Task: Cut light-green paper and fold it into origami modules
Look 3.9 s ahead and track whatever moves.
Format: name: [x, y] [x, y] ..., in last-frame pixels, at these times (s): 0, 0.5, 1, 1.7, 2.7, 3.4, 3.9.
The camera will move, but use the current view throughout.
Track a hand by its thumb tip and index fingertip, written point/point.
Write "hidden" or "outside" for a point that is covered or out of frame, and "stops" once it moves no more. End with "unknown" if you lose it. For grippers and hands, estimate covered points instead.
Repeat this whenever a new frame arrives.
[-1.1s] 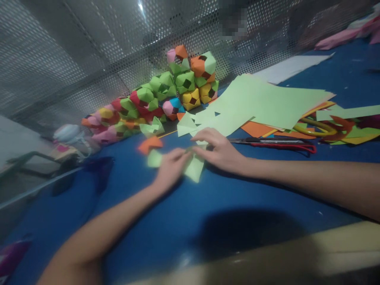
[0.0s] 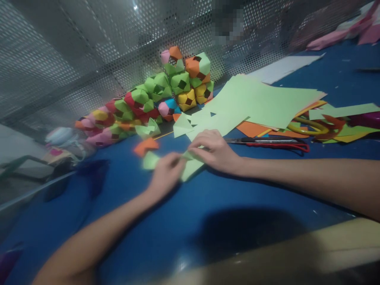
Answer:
light-green folded paper module: [191, 165] [190, 166] [191, 163] [189, 165] [190, 164] [190, 169] [194, 177]
left hand: [186, 160]/[188, 161] [184, 161]/[186, 153] [184, 157]/[181, 161] [181, 160]/[178, 162] [183, 161]/[179, 162] [188, 159]/[186, 163] [189, 166]/[190, 168]
right hand: [190, 148]/[191, 154] [189, 149]/[192, 154] [187, 153]/[185, 143] [199, 154]/[193, 157] [191, 154]/[192, 157] [190, 157]/[190, 157] [186, 160]/[187, 163]

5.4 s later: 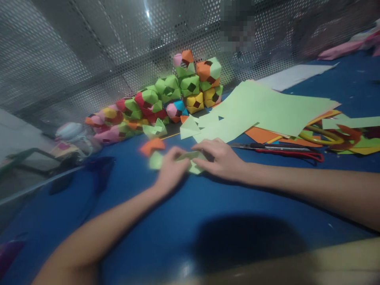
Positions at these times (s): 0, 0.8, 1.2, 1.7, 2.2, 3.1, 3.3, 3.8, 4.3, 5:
light-green folded paper module: [195, 162] [193, 159] [193, 161] [189, 155] [194, 163] [194, 165] [194, 166] [194, 166] [195, 165] [197, 171]
left hand: [187, 161]/[186, 159] [190, 160]/[186, 159] [193, 159]/[188, 160] [191, 158]/[187, 154] [196, 162]/[191, 162] [196, 162]/[194, 161] [195, 163]/[194, 161] [196, 163]/[195, 161] [197, 161]/[194, 160] [197, 163]/[193, 168]
right hand: [194, 159]/[192, 155] [200, 151]/[203, 155] [198, 154]/[202, 156] [198, 151]/[204, 156] [198, 154]/[203, 155] [197, 156]/[197, 158] [197, 157]/[198, 159] [198, 155]/[199, 160] [198, 154]/[200, 159] [194, 158]/[196, 160]

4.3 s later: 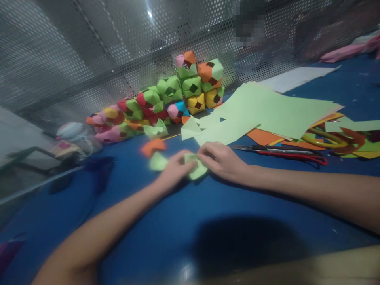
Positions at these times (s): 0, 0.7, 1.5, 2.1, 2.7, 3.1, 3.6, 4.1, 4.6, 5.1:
light-green folded paper module: [196, 166] [199, 172] [198, 170] [194, 161] [192, 158] [194, 159] [193, 158] [194, 158] [195, 165] [195, 165]
left hand: [198, 162]/[195, 161] [198, 165]/[194, 169] [198, 162]/[194, 167] [191, 158]/[190, 161] [188, 156]/[187, 157] [190, 157]/[188, 159] [189, 155]/[187, 156] [191, 159]/[189, 154] [195, 159]/[195, 158] [195, 160]/[194, 158]
right hand: [200, 156]/[201, 161] [195, 160]/[197, 162] [197, 157]/[199, 162] [198, 154]/[198, 159] [197, 154]/[197, 156] [198, 154]/[206, 161] [195, 154]/[200, 159] [198, 158]/[199, 157] [198, 160]/[194, 156] [198, 157]/[201, 162]

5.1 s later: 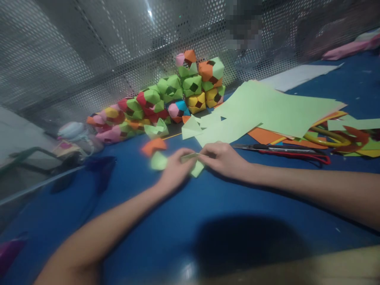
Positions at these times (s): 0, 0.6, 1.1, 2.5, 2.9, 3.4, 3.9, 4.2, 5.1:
right hand: [199, 157]/[202, 161] [196, 158]/[199, 161] [200, 156]/[200, 159] [197, 159]/[197, 158] [200, 155]/[200, 159] [201, 151]/[198, 153] [200, 154]/[202, 160] [200, 153]/[199, 157] [200, 154]/[201, 160]

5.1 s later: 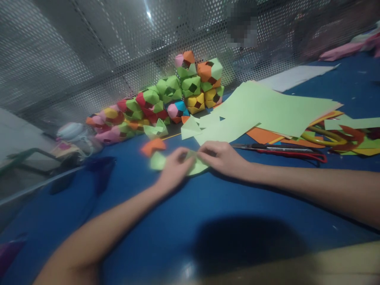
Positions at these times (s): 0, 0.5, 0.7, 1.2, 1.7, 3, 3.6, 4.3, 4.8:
light-green folded paper module: [197, 163] [194, 160] [195, 162] [193, 158] [196, 161] [195, 156] [198, 162] [195, 160] [198, 149]
left hand: [195, 157]/[193, 158] [189, 155]/[188, 154] [193, 156]/[189, 156] [188, 157]/[185, 156] [193, 154]/[194, 157] [187, 150]/[189, 152] [193, 154]/[193, 157] [192, 156]/[191, 155] [172, 143]/[173, 146]
right hand: [199, 154]/[200, 160] [198, 152]/[202, 158] [198, 155]/[201, 160] [199, 153]/[201, 157] [199, 153]/[201, 157] [198, 149]/[200, 149] [198, 152]/[199, 156] [200, 154]/[202, 158] [201, 146]/[205, 151]

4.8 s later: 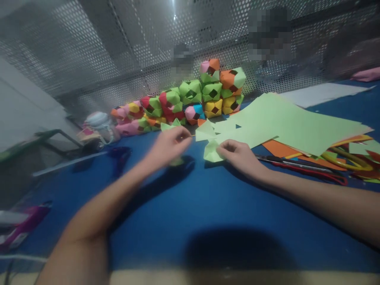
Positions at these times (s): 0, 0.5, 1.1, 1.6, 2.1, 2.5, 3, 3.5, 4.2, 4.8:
light-green folded paper module: [213, 151] [212, 154] [212, 153] [211, 156] [211, 159] [211, 161] [207, 160] [209, 161] stops
light-green folded paper module: [176, 161] [185, 157] [195, 152] [204, 157] stops
right hand: [217, 149]/[220, 154] [215, 151]/[219, 156] [218, 151]/[220, 152] [217, 152]/[220, 153] [213, 154]/[218, 156] [209, 156]/[216, 157] [212, 155]/[218, 159] [214, 154]/[220, 160] [213, 157]/[214, 164] [213, 153]/[215, 158]

